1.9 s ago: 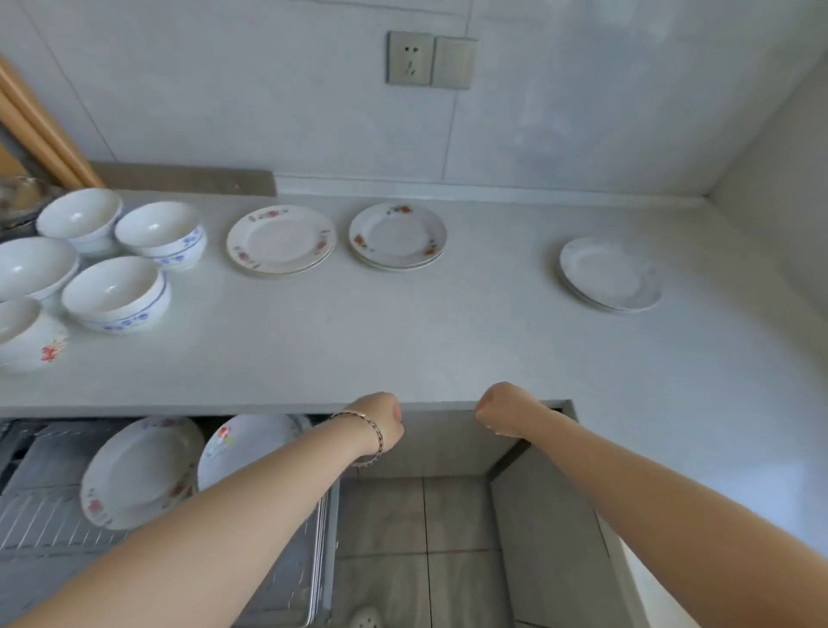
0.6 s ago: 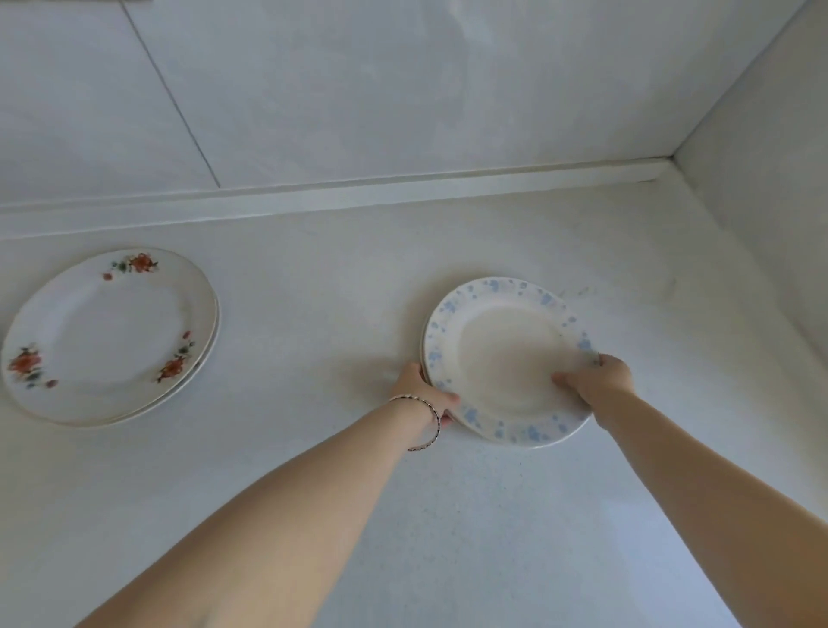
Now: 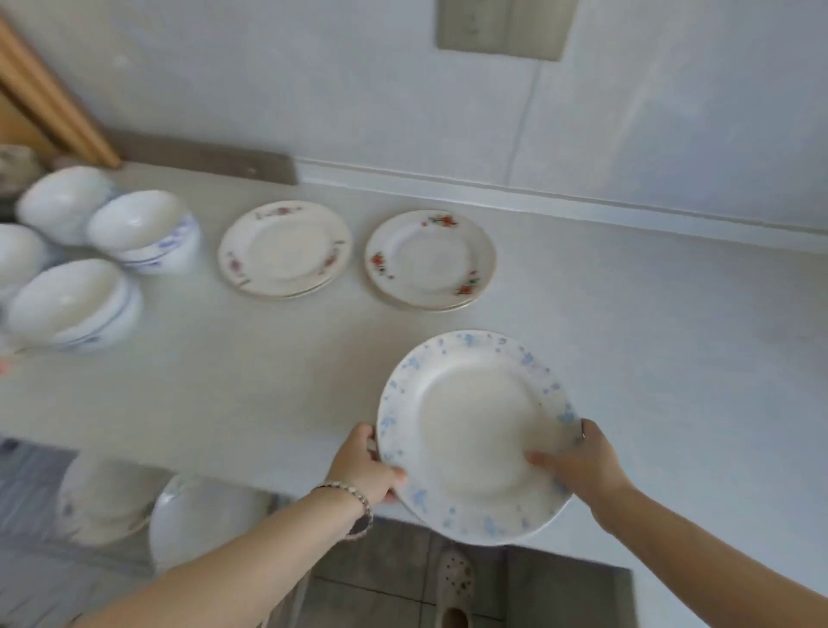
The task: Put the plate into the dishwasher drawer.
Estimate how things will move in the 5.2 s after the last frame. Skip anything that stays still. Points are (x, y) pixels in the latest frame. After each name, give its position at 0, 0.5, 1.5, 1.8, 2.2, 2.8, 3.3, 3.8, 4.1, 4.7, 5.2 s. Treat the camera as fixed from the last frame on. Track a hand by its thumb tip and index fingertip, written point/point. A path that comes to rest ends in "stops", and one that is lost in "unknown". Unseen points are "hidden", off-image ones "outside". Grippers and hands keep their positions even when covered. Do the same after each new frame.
stack of blue-patterned plates: (477, 435) outside (6, 539) (32, 506) (64, 477) (75, 480) (68, 495) outside stops
left hand: (407, 473)/(396, 441) outside (3, 553)/(24, 524) (27, 518)/(48, 490) (65, 476)/(81, 455) (63, 485)/(85, 469) (51, 504)/(72, 487) (12, 523)/(46, 518) (123, 453)/(151, 450) (367, 319)/(356, 300) (394, 291)/(386, 286)
right hand: (526, 457)/(552, 430) outside (108, 559)/(156, 539) (115, 532)/(153, 524) (143, 509)/(171, 502) (150, 509)/(169, 507) (137, 528)/(145, 531) (80, 567)/(78, 581) (175, 484)/(196, 476) (462, 317)/(472, 315) (465, 285)/(472, 289)

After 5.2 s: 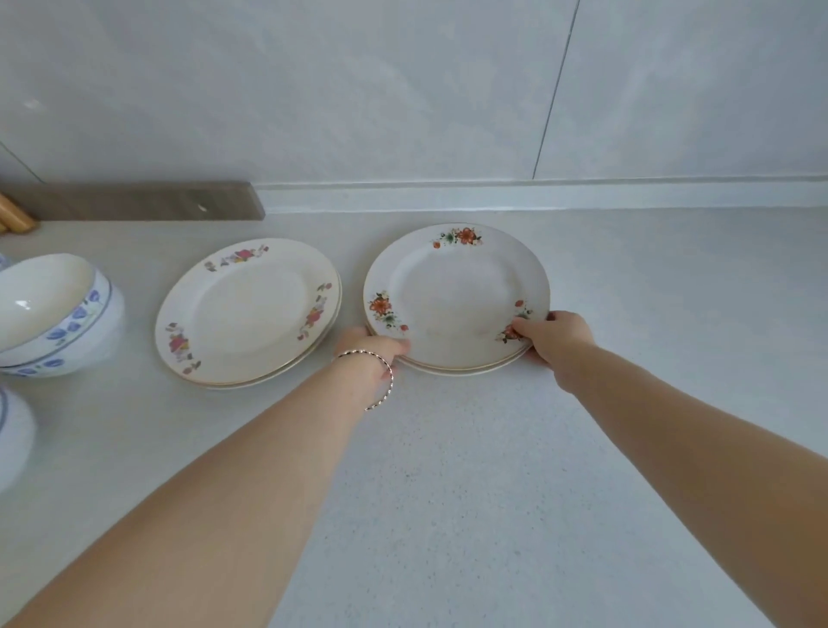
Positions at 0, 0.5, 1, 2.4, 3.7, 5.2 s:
stack of orange-flowered plates: (455, 298) (357, 442) outside outside outside outside
stack of pink-flowered plates: (248, 312) (248, 312) (248, 312) (248, 312) (248, 312) (51, 586)
left hand: (411, 346)/(397, 338) (299, 544)/(289, 502) outside outside outside outside
right hand: (512, 323)/(519, 326) (460, 480)/(463, 460) outside outside outside (166, 558)/(200, 522)

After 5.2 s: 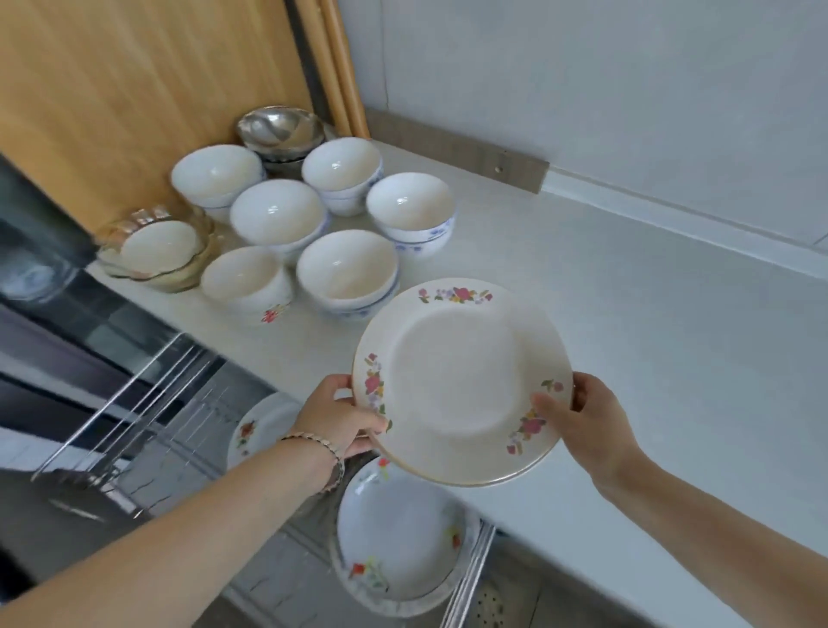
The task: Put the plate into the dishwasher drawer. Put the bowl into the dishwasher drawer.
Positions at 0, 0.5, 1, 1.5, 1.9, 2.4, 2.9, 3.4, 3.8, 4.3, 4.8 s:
stack of pink-flowered plates: (462, 381) (158, 587) (221, 501) (271, 454) (281, 447) stops
stack of white bowls with blue flowers: (348, 273) (348, 273) (348, 273) (348, 273) (348, 273) (348, 273) (348, 273) (345, 318) (260, 553) outside outside
left hand: (388, 424)/(376, 386) (73, 609)/(92, 564) (155, 523)/(173, 496) (225, 462)/(227, 443) (237, 439)/(244, 419) (225, 455)/(238, 438) (309, 306)/(316, 301) (307, 325)/(313, 312) (214, 530)/(264, 495) (268, 618)/(285, 593) (237, 577)/(250, 583)
right hand: (536, 397)/(542, 387) (270, 616)/(287, 595) (275, 536)/(300, 526) (295, 494)/(316, 489) (293, 496)/(315, 496) (280, 501)/(304, 507) (350, 301)/(383, 313) (349, 366)/(349, 344) (285, 601)/(319, 557) outside outside

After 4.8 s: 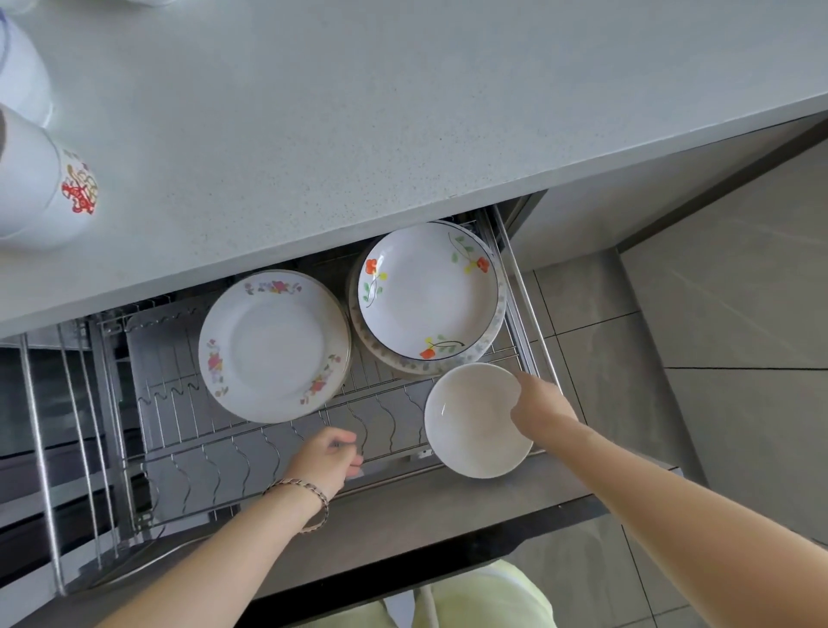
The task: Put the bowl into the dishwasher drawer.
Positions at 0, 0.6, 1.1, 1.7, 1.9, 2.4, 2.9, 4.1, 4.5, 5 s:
stack of white bowls with blue flowers: (479, 420) (384, 438) (378, 418) stops
stack of small white bowls with red motif: (39, 181) (39, 181) (39, 181) (39, 181) (46, 177) (327, 404) (485, 413) (489, 391) (476, 397) (476, 397)
left hand: (345, 446)/(360, 439) (352, 436)/(350, 428) (289, 451)/(298, 441) outside outside (251, 401)/(269, 375) (458, 417)/(438, 389) (285, 425)/(300, 414) outside outside
right hand: (527, 404)/(511, 389) (432, 421)/(414, 407) (410, 419)/(426, 418) outside/(61, 178) (38, 206)/(66, 192) (340, 426)/(340, 361) (521, 416)/(519, 377) (466, 401)/(468, 405) (40, 283)/(78, 276) outside

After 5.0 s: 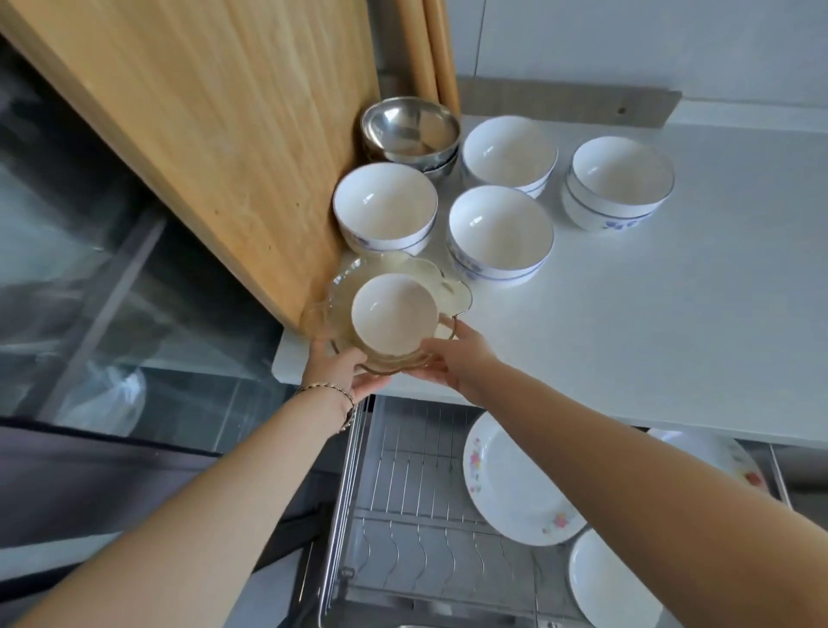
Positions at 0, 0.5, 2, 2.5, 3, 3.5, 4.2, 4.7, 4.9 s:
scalloped amber glass bowl holding a small white bowl: (392, 313) (464, 481) (415, 428) (416, 428) (419, 428) (426, 434) stops
stack of blue-rimmed white bowls: (501, 234) (501, 234) (501, 234) (501, 234) (501, 234) (501, 234) (502, 261) (646, 547) (648, 608)
left hand: (369, 364)/(343, 323) (425, 534)/(423, 476) (393, 459)/(385, 436) (397, 450)/(401, 448) (395, 446)/(392, 448) (454, 395)/(468, 402) (470, 294)/(459, 272) (588, 562)/(593, 533) (598, 615)/(596, 600)
right hand: (416, 353)/(433, 320) (519, 527)/(509, 454) (482, 509)/(465, 497) (480, 517)/(464, 505) (488, 515)/(471, 504) (517, 433)/(508, 431) (531, 301)/(525, 294) (716, 585)/(690, 543) outside/(687, 612)

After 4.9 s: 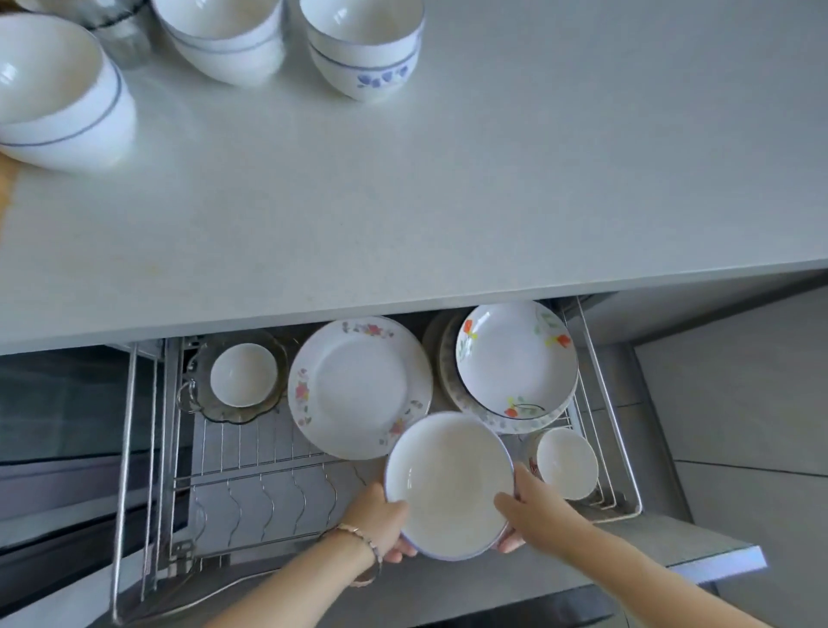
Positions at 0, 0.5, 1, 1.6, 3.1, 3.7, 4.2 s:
stack of blue-rimmed white bowls: (449, 486) (455, 472) (455, 472) (451, 464) stops
stack of blue-rimmed white bowls: (58, 91) (58, 91) (58, 91) (58, 91) (271, 516) (299, 510) (319, 507)
left hand: (400, 508)/(403, 494) (410, 492)/(407, 476) (420, 483)/(406, 461) (172, 307)/(193, 297) (210, 535)/(231, 491) (260, 521)/(263, 497) (287, 524)/(280, 504)
right hand: (503, 497)/(489, 477) (500, 485)/(495, 459) (499, 482)/(499, 459) (291, 305)/(280, 301) (324, 512)/(310, 464) (345, 504)/(343, 472) (366, 494)/(365, 469)

